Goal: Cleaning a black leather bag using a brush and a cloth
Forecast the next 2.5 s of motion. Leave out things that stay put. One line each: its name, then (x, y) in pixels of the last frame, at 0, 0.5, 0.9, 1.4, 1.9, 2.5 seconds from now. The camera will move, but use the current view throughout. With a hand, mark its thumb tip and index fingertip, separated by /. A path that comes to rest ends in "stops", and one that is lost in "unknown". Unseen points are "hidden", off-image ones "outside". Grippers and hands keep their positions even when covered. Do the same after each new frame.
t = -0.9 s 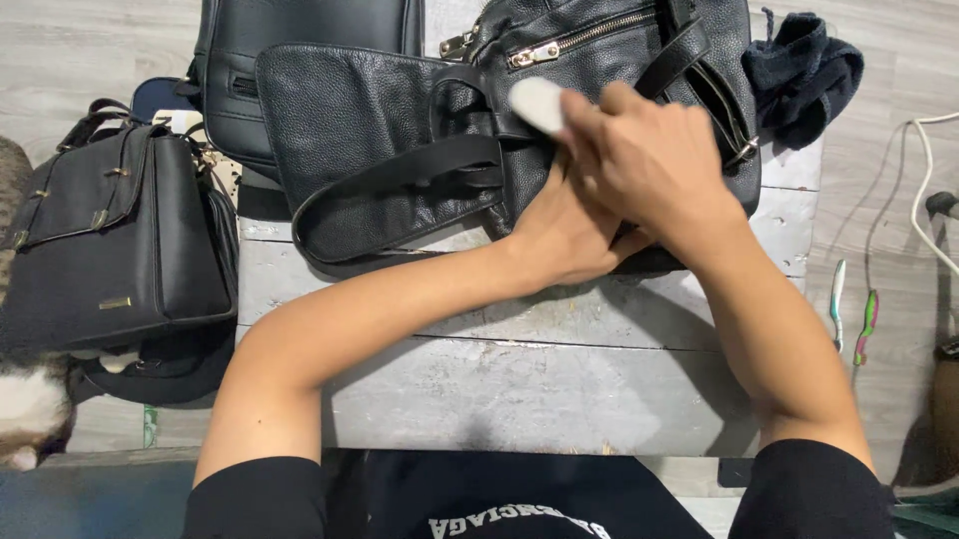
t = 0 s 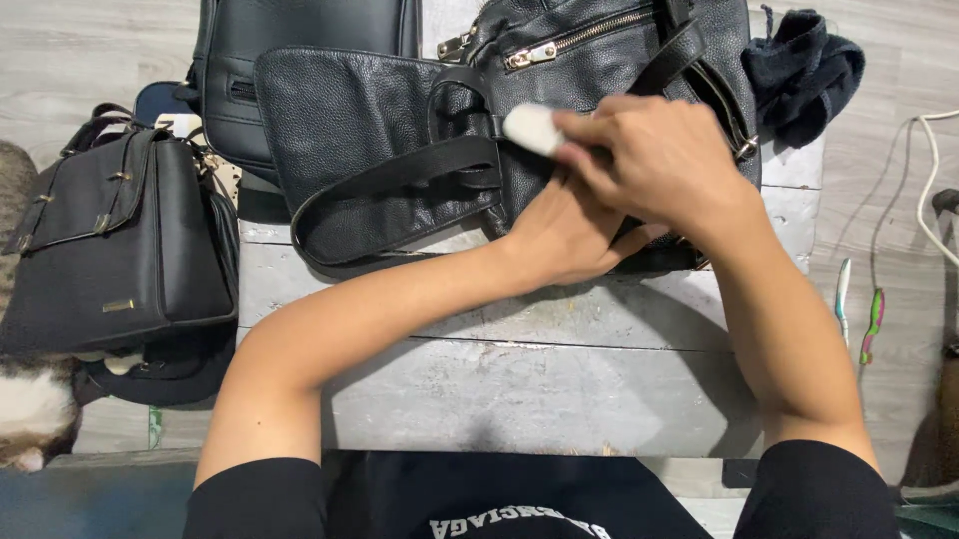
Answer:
white cleaning brush: (539, 130) (582, 106) (591, 100) (550, 109) (551, 134) (567, 128)
left hand: (659, 231)/(642, 165) (651, 234)/(641, 167) (538, 129)/(513, 107) (529, 129)/(547, 86) (535, 139)/(560, 77) (551, 143)/(568, 144)
right hand: (563, 147)/(559, 113) (599, 133)/(604, 103) (606, 132)/(609, 87) (572, 150)/(577, 101) (589, 153)/(589, 100) (600, 157)/(599, 106)

